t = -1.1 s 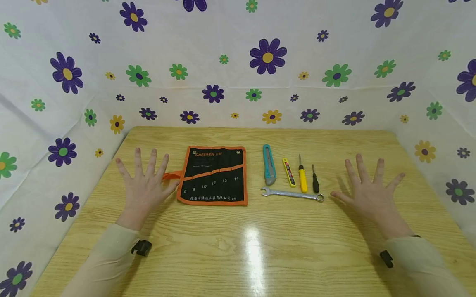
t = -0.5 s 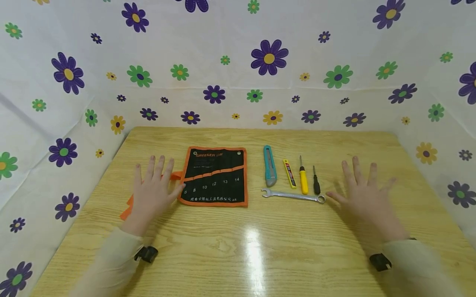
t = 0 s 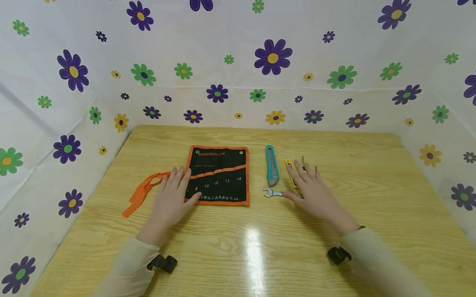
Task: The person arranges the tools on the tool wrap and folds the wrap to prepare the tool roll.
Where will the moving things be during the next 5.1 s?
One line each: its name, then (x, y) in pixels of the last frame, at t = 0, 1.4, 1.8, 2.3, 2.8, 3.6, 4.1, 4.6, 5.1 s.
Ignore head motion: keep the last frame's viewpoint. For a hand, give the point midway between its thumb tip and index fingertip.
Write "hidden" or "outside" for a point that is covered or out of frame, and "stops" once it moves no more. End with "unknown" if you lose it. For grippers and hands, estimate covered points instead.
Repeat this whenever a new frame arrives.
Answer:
left hand: (198, 180) (220, 188) unknown
right hand: (285, 178) (237, 172) (238, 173) (238, 178) (236, 183) (232, 196) (226, 203) (220, 209) (215, 210)

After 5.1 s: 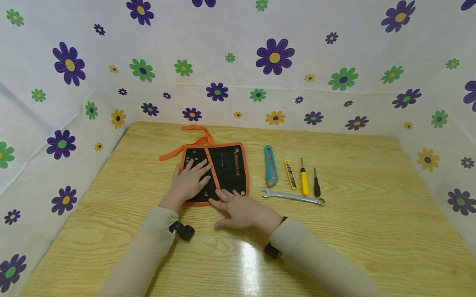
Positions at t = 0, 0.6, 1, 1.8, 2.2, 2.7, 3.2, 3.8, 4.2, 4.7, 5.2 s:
teal utility knife: (270, 166) (270, 166) (270, 166) (270, 166) (270, 164) (269, 164) (267, 164) (269, 163) (264, 162) (250, 174) (245, 184)
left hand: (214, 169) (214, 168) (209, 171) (204, 180) (206, 183) unknown
right hand: (213, 210) (214, 210) (227, 202) (268, 176) (269, 172) (268, 171) (272, 170) (276, 166) (275, 165) (265, 174) (259, 180)

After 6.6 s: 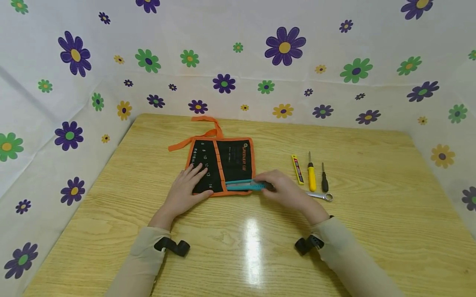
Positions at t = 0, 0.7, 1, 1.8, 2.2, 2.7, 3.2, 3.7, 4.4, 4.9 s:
teal utility knife: (248, 185) (238, 187) (237, 187) stops
right hand: (258, 183) (250, 185) (248, 186) (240, 186) (236, 186) (233, 186) (230, 186) (231, 186) (272, 180) (309, 188)

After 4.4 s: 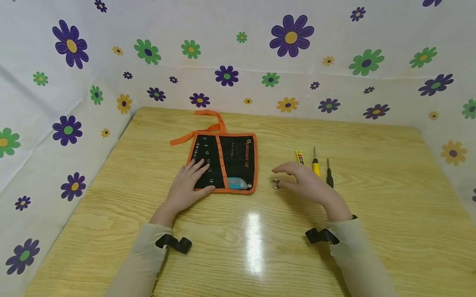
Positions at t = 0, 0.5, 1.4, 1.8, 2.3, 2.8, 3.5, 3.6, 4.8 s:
silver combination wrench: (277, 184) (277, 184) (304, 189) (303, 189) (304, 189) (304, 191) (305, 185) (303, 184) (276, 167)
right hand: (276, 177) (314, 186) (330, 194) (329, 193) (330, 194) (331, 194) (332, 184) (330, 180) (303, 159)

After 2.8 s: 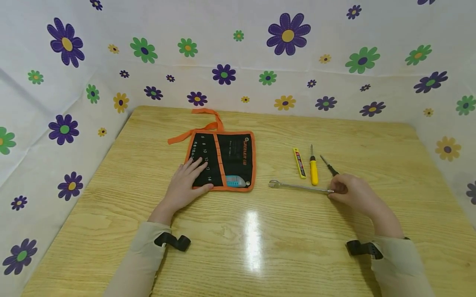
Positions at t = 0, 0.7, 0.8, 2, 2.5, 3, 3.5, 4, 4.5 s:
silver combination wrench: (301, 188) (302, 183) (301, 181) (274, 165) (257, 164) (253, 165) (247, 168) (237, 168) (235, 169)
right hand: (328, 192) (329, 182) (327, 177) (300, 157) (282, 155) (275, 158) (270, 163) (259, 167) (258, 167)

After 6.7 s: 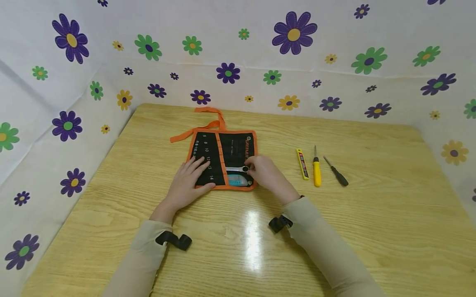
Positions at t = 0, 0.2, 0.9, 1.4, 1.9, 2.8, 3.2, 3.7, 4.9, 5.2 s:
yellow blade case: (303, 163) (303, 163) (303, 163) (302, 161) (302, 158) (287, 164) (283, 165) (274, 158) (233, 158) (233, 157)
right hand: (247, 168) (250, 168) (270, 162) (290, 157) (299, 163) (286, 163) (286, 169) (278, 162) (243, 157) (242, 157)

